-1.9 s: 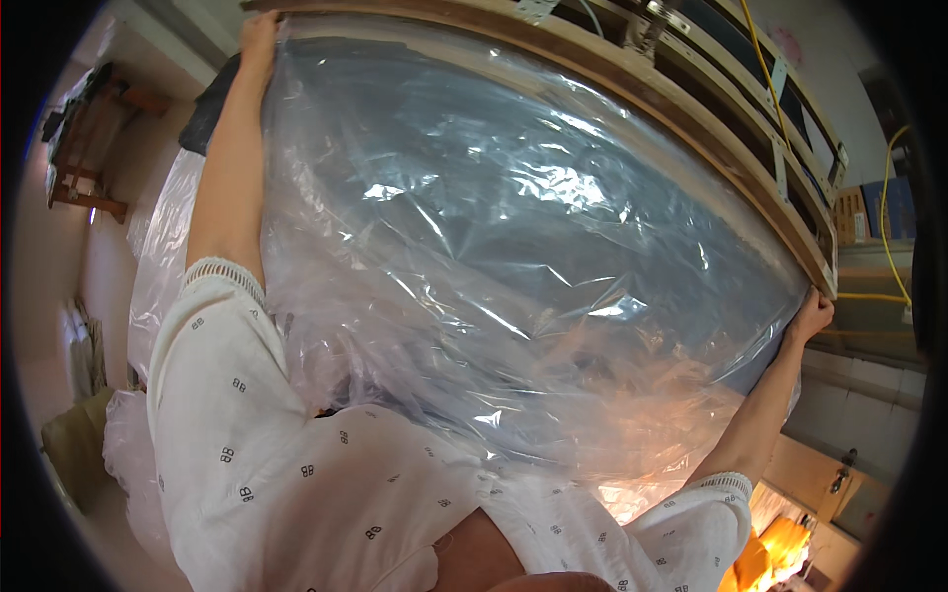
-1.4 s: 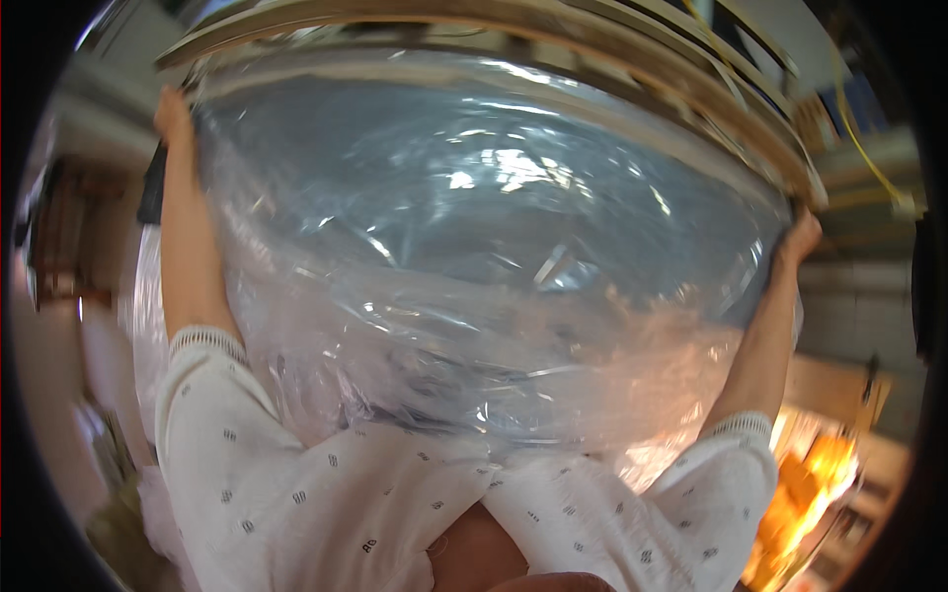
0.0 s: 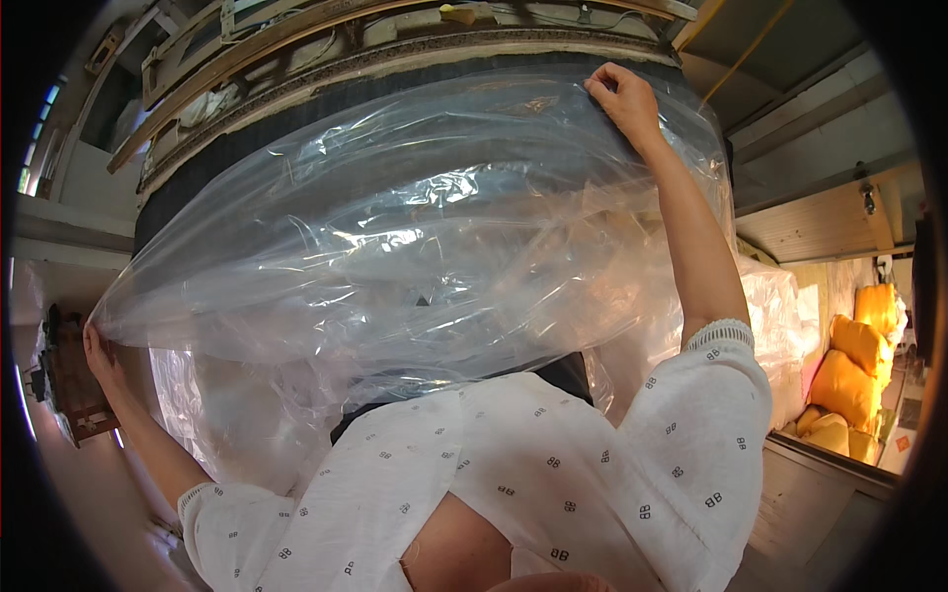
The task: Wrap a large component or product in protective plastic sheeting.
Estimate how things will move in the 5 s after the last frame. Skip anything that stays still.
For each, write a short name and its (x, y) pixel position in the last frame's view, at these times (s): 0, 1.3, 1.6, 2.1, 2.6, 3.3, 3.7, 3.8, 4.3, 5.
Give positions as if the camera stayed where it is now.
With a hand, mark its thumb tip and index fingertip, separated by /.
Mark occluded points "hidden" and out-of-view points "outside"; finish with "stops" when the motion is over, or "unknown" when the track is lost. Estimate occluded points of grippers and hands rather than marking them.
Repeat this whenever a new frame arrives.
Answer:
clear plastic sheet: (430, 244) (363, 239) (365, 228) (359, 232) (346, 255) (393, 217) (402, 206) (403, 205) (410, 193) (416, 212)
left hand: (88, 330)/(89, 320) (153, 199)/(158, 196) (157, 187)/(160, 185) (154, 186)/(159, 187) (112, 238)/(119, 237) (150, 178)/(150, 181) (150, 174)/(151, 180) (146, 180)/(148, 187) (122, 212)/(132, 206) (106, 260)/(115, 256)
right hand: (591, 81)/(599, 82) (688, 67)/(691, 69) (691, 66)/(693, 65) (690, 61)/(694, 58) (682, 56)/(683, 56) (666, 48)/(668, 49) (655, 42)/(672, 47) (654, 42)/(674, 47) (680, 36)/(682, 54) (692, 66)/(679, 76)

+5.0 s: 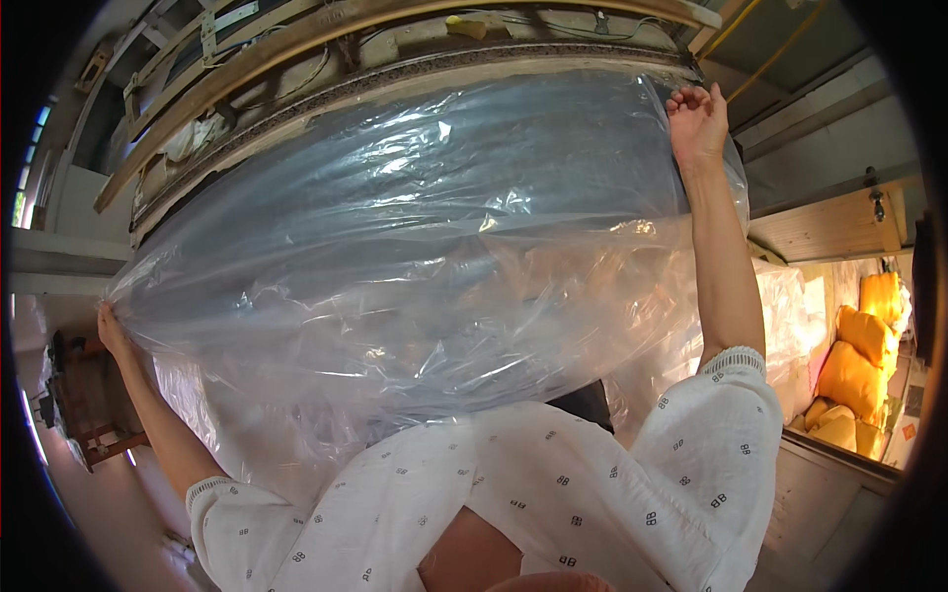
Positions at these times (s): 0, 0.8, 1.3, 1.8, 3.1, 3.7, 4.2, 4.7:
clear plastic sheet: (430, 259) (436, 272) (402, 275) (381, 284) (326, 256) (329, 263) (428, 233) (420, 275)
right hand: (713, 85)/(700, 96) (638, 107)/(646, 98) (651, 119)/(657, 115) (645, 107)/(650, 96) (665, 137)/(669, 134) (658, 130)/(668, 130) (648, 130)/(662, 130) (641, 118)/(650, 116)

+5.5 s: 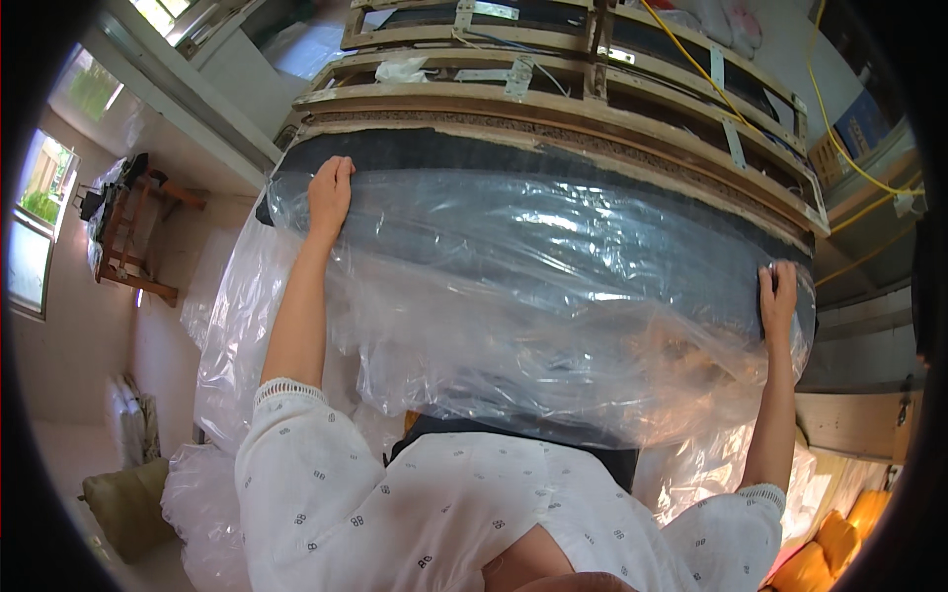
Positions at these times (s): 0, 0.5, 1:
clear plastic sheet: (533, 303) (529, 292) (564, 290)

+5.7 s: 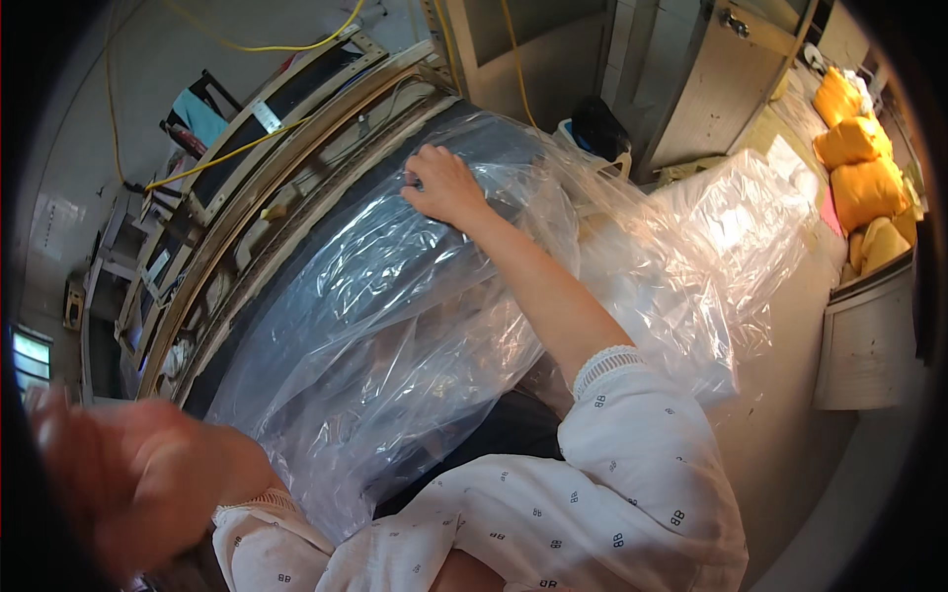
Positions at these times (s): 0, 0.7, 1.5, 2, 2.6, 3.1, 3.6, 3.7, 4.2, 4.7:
clear plastic sheet: (415, 311) (415, 328) (369, 375) (364, 384) (317, 399) (320, 402) stops
left hand: (106, 462)/(71, 350) (326, 266)/(319, 258) (336, 265)/(329, 261) (367, 268)/(356, 264) (376, 280)/(371, 276) stops
right hand: (414, 189)/(422, 180) (427, 193)/(437, 184) (433, 187)/(442, 178) (445, 198)/(450, 187) (443, 197)/(453, 190) (438, 198)/(458, 190) (447, 196)/(451, 189) stops

